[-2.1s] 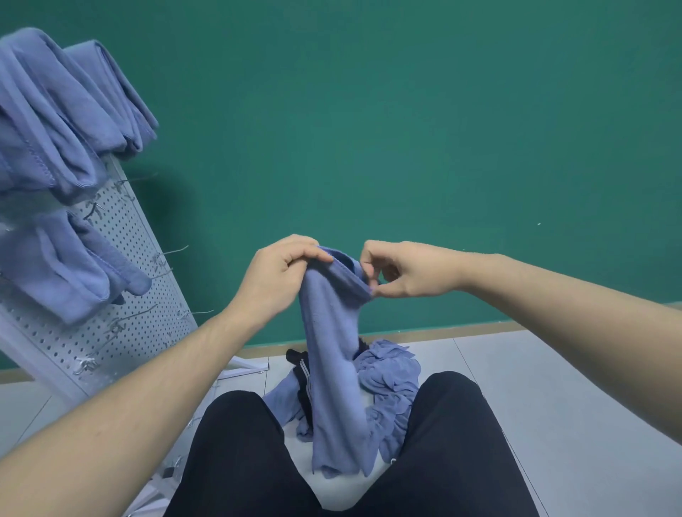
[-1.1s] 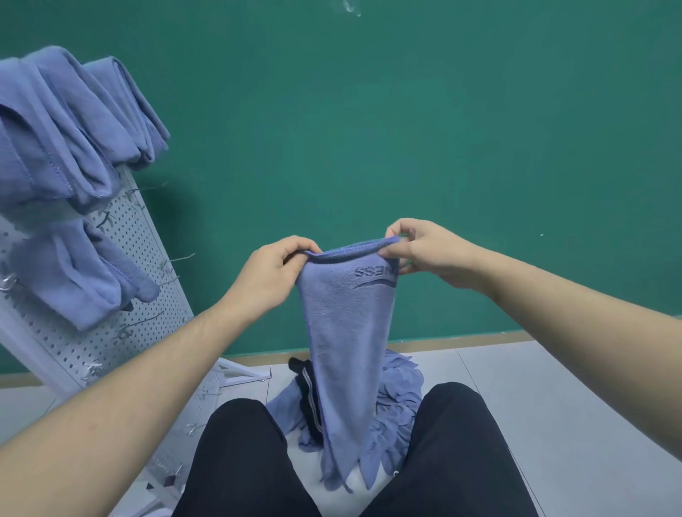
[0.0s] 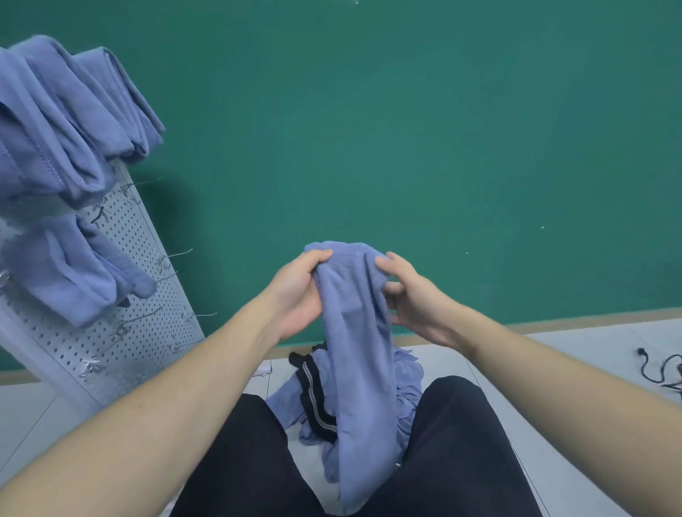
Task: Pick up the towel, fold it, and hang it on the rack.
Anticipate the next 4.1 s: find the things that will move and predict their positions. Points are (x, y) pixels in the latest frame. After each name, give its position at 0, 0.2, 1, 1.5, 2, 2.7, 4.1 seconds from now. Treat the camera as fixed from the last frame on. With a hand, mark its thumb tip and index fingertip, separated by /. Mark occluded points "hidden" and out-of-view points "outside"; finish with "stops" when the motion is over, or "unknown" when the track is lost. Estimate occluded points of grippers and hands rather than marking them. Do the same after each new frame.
blue towel with fitness logo: (360, 357) (345, 349) (379, 351) (346, 343) (363, 356) (362, 355) (352, 352)
left hand: (332, 255)/(354, 258) (314, 253)/(328, 254) (345, 301)/(351, 300) (311, 274)/(314, 281) (329, 302)/(330, 272) (328, 305)/(340, 265) (326, 307)/(349, 291)
right hand: (374, 259)/(367, 258) (357, 295)/(370, 272) (372, 271)/(371, 282) (380, 290)/(373, 293) (386, 274)/(391, 262) (390, 288)/(379, 271) (379, 309)/(373, 286)

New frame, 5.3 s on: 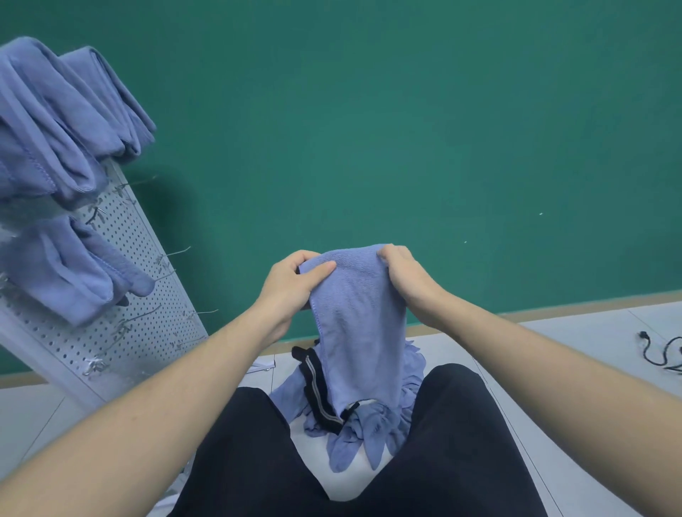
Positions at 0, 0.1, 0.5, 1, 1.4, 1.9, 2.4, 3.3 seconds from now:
blue towel with fitness logo: (359, 323) (357, 326) (357, 332) (341, 359) (343, 343) (346, 311) (346, 311) (320, 287)
left hand: (334, 264)/(330, 268) (333, 265)/(328, 270) (327, 284)/(317, 290) (338, 284)/(334, 288) (336, 288)/(335, 273) (331, 249)/(338, 240) (346, 284)/(345, 271) (318, 272)/(315, 246)
right hand: (379, 254)/(375, 262) (365, 270)/(371, 272) (358, 283)/(377, 284) (336, 282)/(344, 300) (363, 302)/(333, 283) (338, 289)/(336, 272) (332, 267)/(347, 261) (313, 268)/(309, 272)

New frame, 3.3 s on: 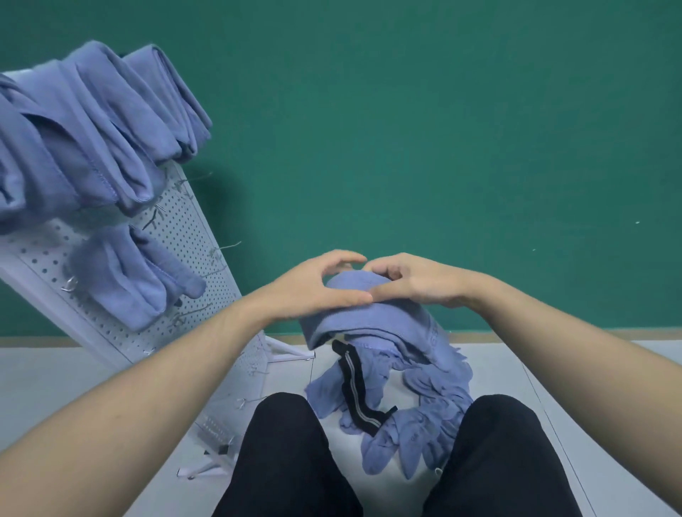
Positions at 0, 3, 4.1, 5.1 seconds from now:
blue towel with fitness logo: (371, 314) (188, 267) (181, 258) (181, 258)
left hand: (370, 299)/(368, 267) (147, 217)/(159, 222) (278, 276)/(253, 263) (383, 361)/(382, 359)
right hand: (364, 295)/(360, 296) (151, 220)/(138, 216) (302, 272)/(302, 260) (422, 364)/(420, 361)

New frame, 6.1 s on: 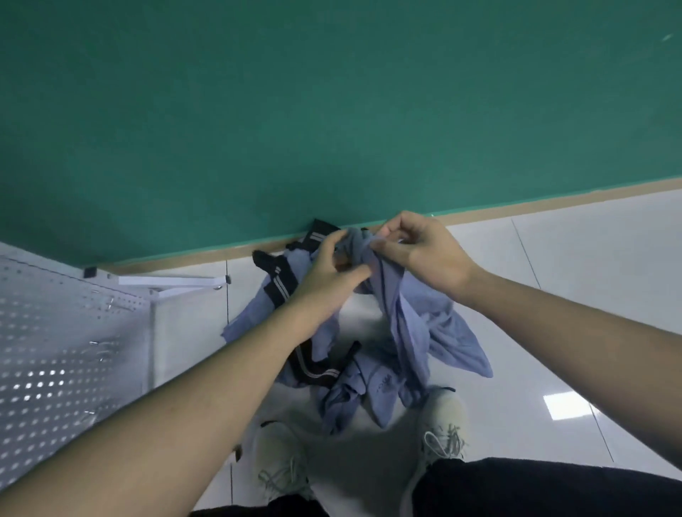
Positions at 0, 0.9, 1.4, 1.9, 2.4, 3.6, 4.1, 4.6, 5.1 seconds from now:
left hand: (369, 266)/(350, 230) (222, 273)/(371, 262) unknown
right hand: (372, 243)/(381, 241) (380, 287)/(423, 181) unknown

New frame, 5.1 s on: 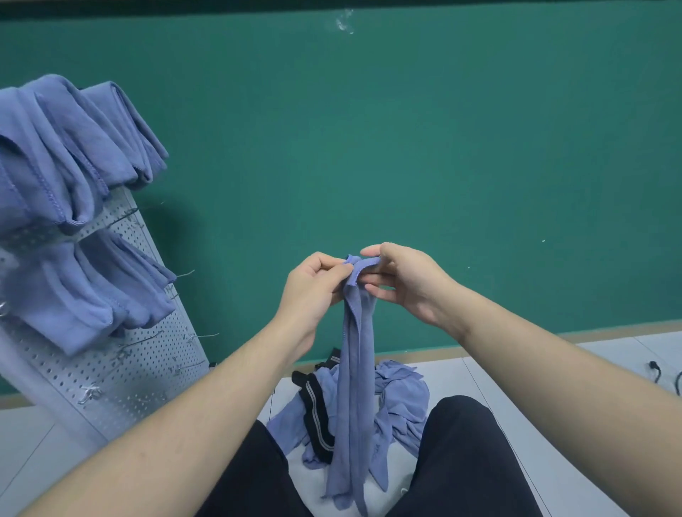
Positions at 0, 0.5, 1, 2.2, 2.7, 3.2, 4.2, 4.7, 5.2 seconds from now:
blue towel with yoga logo: (355, 375) (363, 379) (362, 388) (353, 379) (361, 362) (359, 355) (339, 382) (366, 362) (339, 381)
left hand: (349, 270)/(347, 271) (349, 276)/(346, 278) (353, 292)/(348, 273) (312, 287)/(314, 279) (309, 259)/(314, 243) (334, 292)/(330, 284) (316, 290)/(316, 279) (358, 334)/(339, 298) (332, 298)/(312, 277)
right hand: (370, 258)/(360, 254) (354, 277)/(359, 277) (353, 277)/(362, 278) (371, 290)/(390, 293) (378, 263)/(392, 244) (368, 236)/(375, 202) (357, 323)/(356, 332) (373, 287)/(369, 296) (363, 333)/(362, 345)

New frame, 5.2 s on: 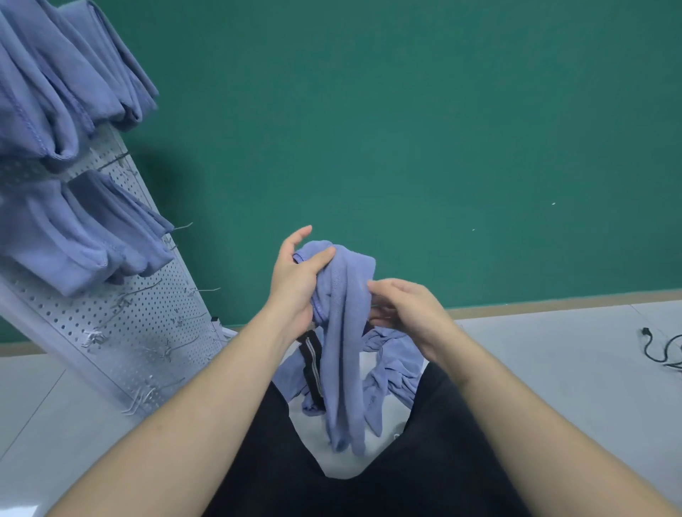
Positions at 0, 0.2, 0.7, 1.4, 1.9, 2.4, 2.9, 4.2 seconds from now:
blue towel with yoga logo: (341, 330) (348, 339) (370, 323) (370, 333) (363, 320) (377, 348) (366, 342) (365, 331)
left hand: (336, 249)/(315, 227) (337, 252)/(307, 229) (355, 279)/(328, 234) (342, 268)/(328, 246) (345, 270)/(336, 240) (347, 301)/(350, 284) (348, 288)/(348, 278) (326, 294)/(339, 292)
right hand: (366, 284)/(365, 296) (386, 263)/(375, 270) (382, 267)/(365, 284) (393, 267)/(385, 274) (388, 286)/(385, 263) (393, 275)/(387, 273) (384, 287)/(381, 280) (393, 286)/(391, 276)

